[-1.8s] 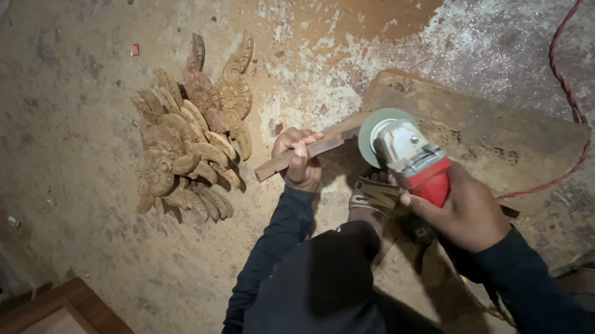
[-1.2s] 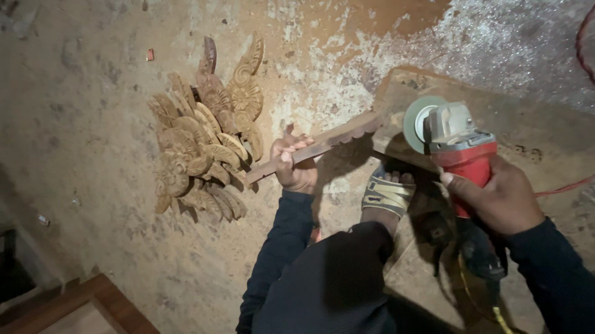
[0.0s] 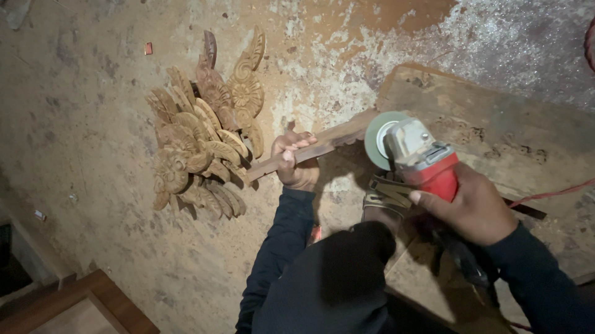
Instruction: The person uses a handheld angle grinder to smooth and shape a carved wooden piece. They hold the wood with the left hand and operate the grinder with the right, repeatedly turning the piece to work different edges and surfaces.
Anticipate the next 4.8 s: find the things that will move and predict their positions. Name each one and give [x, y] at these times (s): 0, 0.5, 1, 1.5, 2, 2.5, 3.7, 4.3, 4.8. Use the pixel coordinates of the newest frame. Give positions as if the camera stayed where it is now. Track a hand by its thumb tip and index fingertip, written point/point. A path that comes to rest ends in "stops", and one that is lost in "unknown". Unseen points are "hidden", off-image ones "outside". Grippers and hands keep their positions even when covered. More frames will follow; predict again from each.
red and black angle grinder: [437, 179] [449, 168] [397, 185] [419, 170] [483, 161] [540, 145] [547, 163] [462, 184] [434, 186]
dark carved wooden ornament: [321, 144] [315, 141] [314, 143] [312, 143] [303, 112] [375, 125] [385, 121] [382, 127] [380, 133]
left hand: [289, 154]/[293, 150] [272, 154]/[277, 153] [273, 155]/[281, 151] [268, 159]/[275, 156] [239, 146]/[250, 133] [314, 143]/[338, 136] [372, 134]/[354, 129] [365, 146]/[362, 132] [363, 147]/[361, 133]
right hand: [417, 199]/[432, 174] [432, 181]/[439, 166] [378, 206]/[395, 171] [408, 182]/[410, 173] [471, 172]/[467, 165] [527, 156]/[521, 148] [517, 176]/[537, 157] [441, 205]/[475, 165] [414, 206]/[451, 167]

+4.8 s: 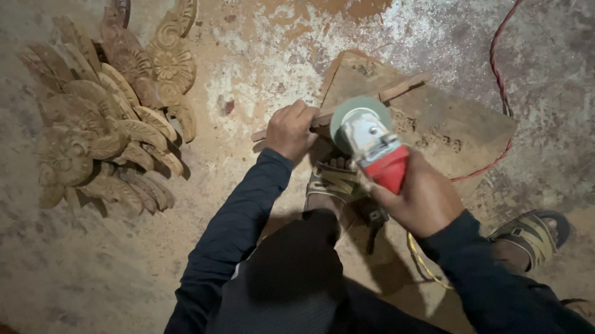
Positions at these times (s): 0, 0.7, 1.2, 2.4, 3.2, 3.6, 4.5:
red and black angle grinder: [388, 169] [430, 152] [374, 178] [511, 134] [503, 134] [495, 136] [485, 135]
dark carved wooden ornament: [333, 116] [341, 112] [357, 106] [323, 99] [288, 130] stops
left hand: [315, 131]/[315, 115] [316, 129]/[315, 118] [314, 126]/[316, 116] [310, 108]/[308, 97] [279, 141]/[260, 131] [274, 139]/[260, 122] [271, 132]/[275, 128]
right hand: [371, 189]/[402, 151] [412, 165]/[431, 151] [360, 196]/[384, 157] [493, 139]/[490, 133] [487, 141]/[493, 129] [477, 146]/[485, 136] [469, 143]/[471, 141]

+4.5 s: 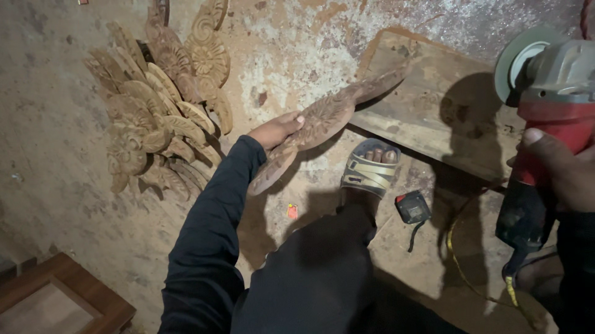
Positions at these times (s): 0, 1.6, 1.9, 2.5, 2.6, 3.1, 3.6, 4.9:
red and black angle grinder: [556, 127] [581, 124] [572, 147] [537, 148] [537, 149] [549, 135] [547, 142] [523, 134]
dark carved wooden ornament: [324, 119] [393, 80] [393, 80] [393, 80] [393, 80] [393, 80] [393, 80] [399, 86]
left hand: [303, 121]/[308, 117] [436, 181]/[460, 152] [463, 217]/[479, 194] [470, 218]/[474, 211] [471, 221]/[474, 212] [471, 210]/[470, 164] [475, 220]/[481, 200] [354, 150]/[339, 103]
right hand: [533, 136]/[537, 134] [583, 127]/[570, 122] outside/[574, 133] [577, 148]/[544, 130] [577, 145]/[541, 131] [503, 146]/[515, 137] [565, 146]/[525, 130] [486, 149]/[515, 127]

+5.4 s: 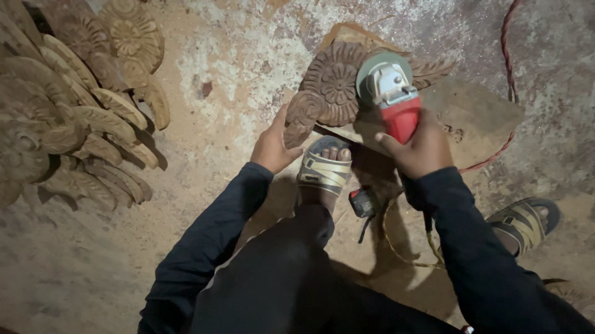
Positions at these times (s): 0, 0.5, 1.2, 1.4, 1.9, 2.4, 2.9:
red and black angle grinder: [402, 119] [434, 118] [422, 121] [417, 127] [368, 141] [389, 131] [449, 131]
dark carved wooden ornament: [338, 82] [342, 84] [339, 82] [357, 74] [385, 65] [388, 59] [384, 66]
left hand: [302, 151]/[283, 102] [302, 151]/[283, 104] [289, 150]/[286, 128] [300, 145]/[299, 125] [311, 140]/[308, 126] [312, 141]/[309, 127] [312, 130]/[308, 126]
right hand: [381, 137]/[410, 114] [412, 132]/[441, 112] [399, 136]/[425, 115] [395, 140]/[418, 118] [356, 161]/[378, 129] [371, 150]/[398, 127] [421, 141]/[444, 127]

